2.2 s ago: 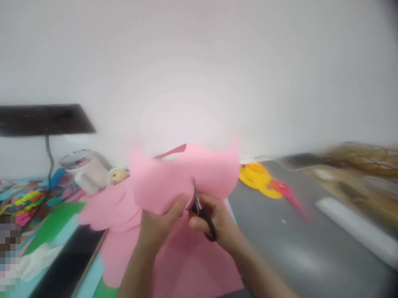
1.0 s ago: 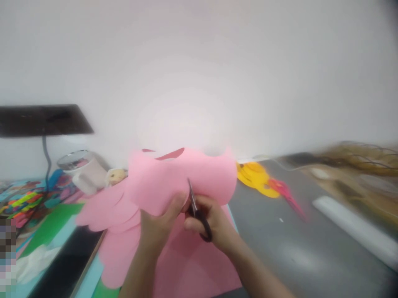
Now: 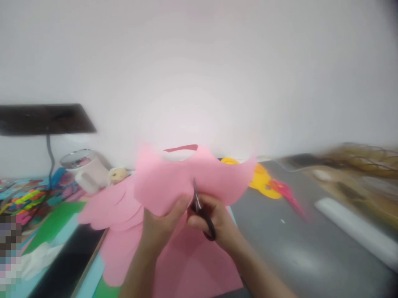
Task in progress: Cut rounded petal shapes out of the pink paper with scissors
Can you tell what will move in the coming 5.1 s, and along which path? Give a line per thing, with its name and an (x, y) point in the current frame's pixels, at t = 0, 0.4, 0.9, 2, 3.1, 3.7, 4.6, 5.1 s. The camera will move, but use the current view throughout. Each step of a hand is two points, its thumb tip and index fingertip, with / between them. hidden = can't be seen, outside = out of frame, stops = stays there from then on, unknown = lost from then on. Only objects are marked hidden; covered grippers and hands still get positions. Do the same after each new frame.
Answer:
left hand: (186, 193)/(178, 192) (186, 193)/(179, 192) (186, 194)/(181, 194) (186, 194)/(182, 197) (185, 195)/(181, 218) (188, 196)/(184, 214) (188, 196)/(180, 216) (186, 195)/(176, 212)

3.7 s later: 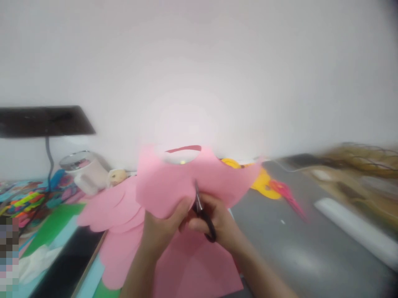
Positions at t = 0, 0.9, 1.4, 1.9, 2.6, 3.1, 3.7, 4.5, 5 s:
pink paper piece: (179, 185) (179, 184) (178, 184) (176, 182) (176, 186) (175, 186) (173, 186) stops
left hand: (188, 197)/(184, 216) (188, 198)/(180, 217) (186, 196)/(175, 213) (184, 195)/(178, 208) (187, 196)/(177, 184) (185, 197)/(176, 181) (186, 197)/(179, 190) (188, 201)/(183, 188) (188, 200)/(180, 191)
right hand: (186, 229)/(191, 217) (186, 228)/(194, 216) (187, 229)/(196, 217) (184, 228)/(193, 219) (183, 229)/(196, 218) (183, 229)/(195, 218) (184, 227)/(197, 220) (187, 227)/(201, 214) (186, 229)/(193, 215)

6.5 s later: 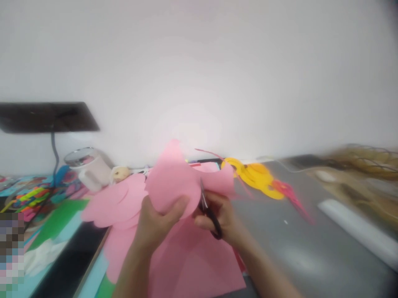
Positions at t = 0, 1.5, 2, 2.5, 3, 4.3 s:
left hand: (188, 195)/(179, 193) (186, 196)/(184, 197) (185, 197)/(181, 199) (180, 191)/(173, 208) (186, 191)/(180, 216) (185, 197)/(177, 220)
right hand: (189, 226)/(199, 214) (189, 225)/(200, 215) (191, 225)/(200, 215) (189, 222)/(195, 212) (188, 218)/(199, 213) (189, 224)/(198, 213)

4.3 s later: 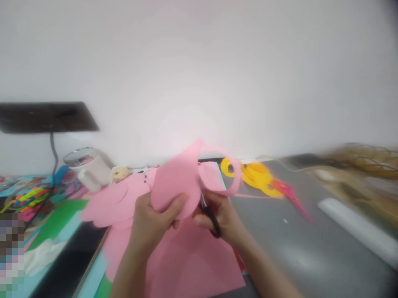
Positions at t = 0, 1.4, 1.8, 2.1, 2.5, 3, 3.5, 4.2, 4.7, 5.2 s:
left hand: (184, 196)/(176, 220) (184, 197)/(178, 204) (183, 197)/(177, 200) (182, 196)/(176, 197) (178, 194)/(171, 206) (181, 191)/(168, 224) (182, 194)/(168, 223) (178, 190)/(167, 217) (187, 192)/(187, 212) (193, 193)/(190, 217)
right hand: (188, 224)/(197, 213) (187, 223)/(202, 218) (187, 223)/(202, 217) (189, 224)/(199, 216) (190, 224)/(198, 216) (188, 219)/(201, 214) (187, 225)/(200, 214) (189, 222)/(198, 215) (189, 214)/(196, 214) (190, 218)/(201, 208)

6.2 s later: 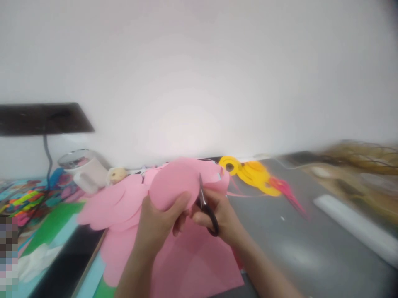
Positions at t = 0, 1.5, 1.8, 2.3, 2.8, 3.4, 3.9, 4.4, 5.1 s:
left hand: (188, 194)/(183, 220) (187, 194)/(177, 224) (188, 196)/(178, 228) (187, 195)/(174, 227) stops
right hand: (188, 220)/(193, 212) (184, 221)/(195, 212) (185, 221)/(200, 209) (187, 219)/(207, 210) (186, 218)/(198, 211) (185, 226)/(195, 213) (186, 229)/(196, 211) (185, 225)/(201, 213) (186, 222)/(202, 212)

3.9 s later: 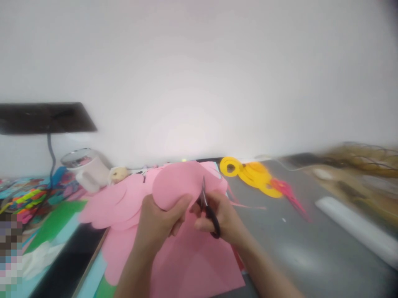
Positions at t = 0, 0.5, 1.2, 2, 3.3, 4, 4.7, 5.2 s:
left hand: (189, 196)/(176, 229) (189, 196)/(175, 230) (187, 196)/(174, 228) (185, 193)/(175, 226) (180, 189)/(174, 220) (188, 194)/(174, 227) stops
right hand: (188, 229)/(197, 211) (187, 225)/(202, 213) (188, 222)/(203, 213) (188, 221)/(199, 212) (186, 219)/(189, 209) (184, 221)/(197, 217) (185, 220)/(202, 217) (185, 220)/(202, 217)

